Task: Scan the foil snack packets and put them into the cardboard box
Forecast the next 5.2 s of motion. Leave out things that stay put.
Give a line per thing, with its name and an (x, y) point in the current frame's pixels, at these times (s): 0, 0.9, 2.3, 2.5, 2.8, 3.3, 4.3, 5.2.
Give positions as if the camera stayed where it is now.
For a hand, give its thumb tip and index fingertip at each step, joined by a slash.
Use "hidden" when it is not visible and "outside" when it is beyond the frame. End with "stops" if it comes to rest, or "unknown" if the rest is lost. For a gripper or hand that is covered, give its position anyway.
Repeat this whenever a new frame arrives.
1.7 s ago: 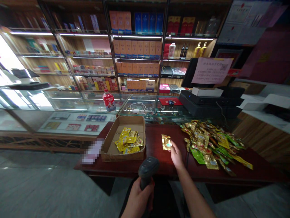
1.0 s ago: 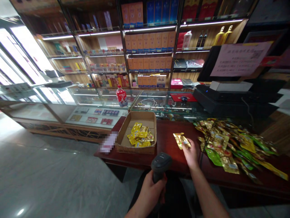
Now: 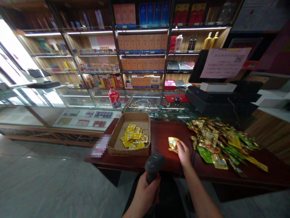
handheld barcode scanner: (154, 165) (161, 153) (155, 163) (150, 163) (149, 164) (152, 165) (152, 161) (151, 162)
gold foil snack packet: hidden hidden hidden hidden hidden (211, 137) (172, 146) (145, 124)
left hand: (162, 176)/(158, 180) (168, 162)/(164, 162) (162, 172)/(159, 173) (158, 174)/(155, 176) (156, 174)/(152, 176) (158, 175)/(154, 176) (160, 173)/(157, 175) (159, 172)/(156, 174)
right hand: (177, 141)/(176, 140) (175, 143)/(171, 140) (172, 138)/(174, 132) unknown

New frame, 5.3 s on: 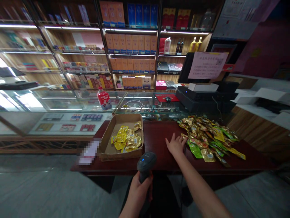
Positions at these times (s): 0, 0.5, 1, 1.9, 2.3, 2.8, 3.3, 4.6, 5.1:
handheld barcode scanner: (146, 164) (145, 165) (144, 160) (144, 155) (139, 160) (141, 159) (142, 164) (151, 156) (144, 160)
gold foil snack packet: (184, 137) (162, 138) (162, 137) (160, 137) (136, 126) hidden hidden hidden hidden
left hand: (154, 173)/(151, 176) (153, 174)/(150, 177) (152, 169)/(149, 171) (152, 164)/(148, 168) (147, 168)/(145, 172) (148, 168)/(145, 172) (150, 173)/(147, 175) (157, 167)/(154, 169) (151, 169)/(148, 172)
right hand: (167, 140)/(175, 134) (164, 139)/(172, 136) (161, 141)/(166, 131) (160, 142)/(165, 131) (147, 124)/(150, 116) (176, 132)/(181, 128) (163, 149)/(161, 147) (162, 148)/(162, 138) (161, 143)/(165, 132)

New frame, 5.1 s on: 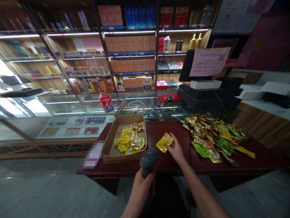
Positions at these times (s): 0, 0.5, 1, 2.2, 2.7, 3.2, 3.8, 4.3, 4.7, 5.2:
handheld barcode scanner: (148, 160) (142, 161) (149, 162) (151, 158) (153, 157) (144, 161) (144, 159) (146, 165) stops
yellow foil snack packet: (164, 142) (133, 150) stops
gold foil snack packet: hidden hidden (178, 129) (167, 142) (167, 142) (142, 126) hidden hidden hidden hidden
green foil snack packet: hidden hidden hidden hidden hidden (183, 122) (181, 122) (164, 145) (162, 148) (161, 148)
left hand: (156, 170)/(153, 173) (149, 170)/(147, 174) (156, 171)/(153, 175) (159, 168)/(156, 171) (161, 166)/(157, 171) (152, 169)/(149, 173) (152, 166)/(150, 171) (154, 176)/(151, 179) (156, 176)/(153, 175) (155, 176)/(151, 178)
right hand: (164, 143)/(168, 132) (165, 123)/(168, 119) (165, 140)/(172, 134) (166, 145)/(169, 135) (166, 144)/(169, 135) (151, 122)/(153, 118) (173, 128)/(178, 126) (169, 144)/(164, 139) (167, 150)/(165, 143) (159, 148)/(162, 140)

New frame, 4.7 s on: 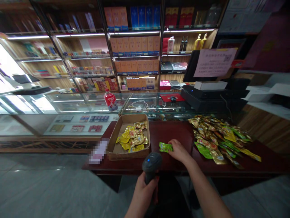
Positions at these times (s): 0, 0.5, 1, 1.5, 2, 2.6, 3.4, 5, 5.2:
handheld barcode scanner: (151, 164) (151, 163) (152, 162) (145, 162) (145, 160) (149, 164) (151, 163) (146, 159) (147, 161)
green foil snack packet: (165, 147) (165, 148) (166, 148) (155, 132) (125, 132) stops
gold foil snack packet: hidden hidden hidden hidden (193, 120) (169, 142) (170, 147) hidden hidden
gold foil snack packet: hidden hidden hidden hidden hidden hidden hidden (192, 120) (173, 133)
left hand: (159, 174)/(156, 173) (158, 173)/(154, 176) (160, 173)/(158, 176) (154, 170)/(151, 173) (153, 167)/(151, 172) (157, 173)/(154, 176) (158, 173)/(155, 175) (153, 166)/(150, 170) (156, 169)/(153, 174)
right hand: (170, 149)/(168, 143) (162, 147)/(165, 140) (162, 148)/(166, 143) (154, 133)/(153, 128) (185, 126)/(189, 120) (171, 148)/(162, 142) (166, 151)/(173, 140) (186, 126)/(184, 123) (172, 139)/(168, 137)

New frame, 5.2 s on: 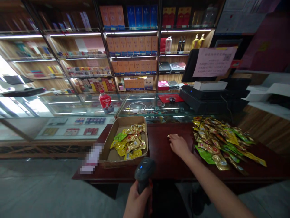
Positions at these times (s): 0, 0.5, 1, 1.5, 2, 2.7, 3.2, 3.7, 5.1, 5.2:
handheld barcode scanner: (145, 171) (145, 177) (147, 171) (149, 171) (142, 173) (144, 172) (144, 175) (147, 178) (144, 175) (144, 176)
gold foil snack packet: (172, 137) (162, 150) (167, 149) (166, 150) (160, 138) hidden hidden hidden hidden hidden
gold foil snack packet: hidden hidden hidden hidden hidden hidden (215, 145) (167, 144) (139, 127) (131, 135)
left hand: (154, 181)/(151, 186) (154, 190)/(150, 189) (157, 182)/(153, 186) (157, 183)/(154, 187) (151, 182)/(148, 187) (152, 182)/(150, 186) (152, 186)/(150, 189) (154, 191)/(151, 192) (152, 187)/(150, 188) (152, 186)/(150, 188)
right hand: (172, 143)/(168, 141) (164, 152)/(170, 146) (166, 155)/(169, 149) (166, 155)/(169, 149) (158, 142)/(161, 137) (212, 153)/(212, 144) (211, 141)/(210, 140) (170, 152)/(169, 146) (147, 127)/(145, 122) (154, 127)/(152, 123)

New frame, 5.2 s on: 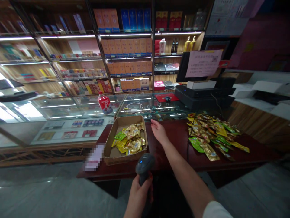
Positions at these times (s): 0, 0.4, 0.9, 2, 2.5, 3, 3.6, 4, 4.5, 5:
handheld barcode scanner: (145, 166) (150, 165) (148, 165) (139, 167) (146, 165) (150, 167) (150, 167) (152, 167) (152, 166) (155, 169)
green foil snack packet: (197, 144) (189, 141) (179, 143) (138, 124) hidden hidden hidden hidden hidden hidden
long gold foil snack packet: (210, 152) (210, 152) (210, 152) (210, 152) (206, 145) (181, 144) (165, 148) (166, 149) (164, 147) (164, 146)
left hand: (152, 174)/(150, 176) (158, 174)/(155, 177) (156, 175)/(154, 174) (149, 176)/(146, 179) (155, 175)/(152, 178) (160, 177)/(155, 180) (159, 176)/(155, 175) (160, 176)/(156, 175) (159, 176)/(156, 177) (162, 179)/(158, 181)
right hand: (152, 124)/(150, 120) (189, 145)/(191, 142) (179, 144)/(182, 138) (139, 126)/(143, 119) (206, 149)/(208, 143) (178, 141)/(179, 139) (163, 147)/(167, 139) (165, 148)/(167, 140) (164, 149)/(165, 139) (165, 151)/(167, 138)

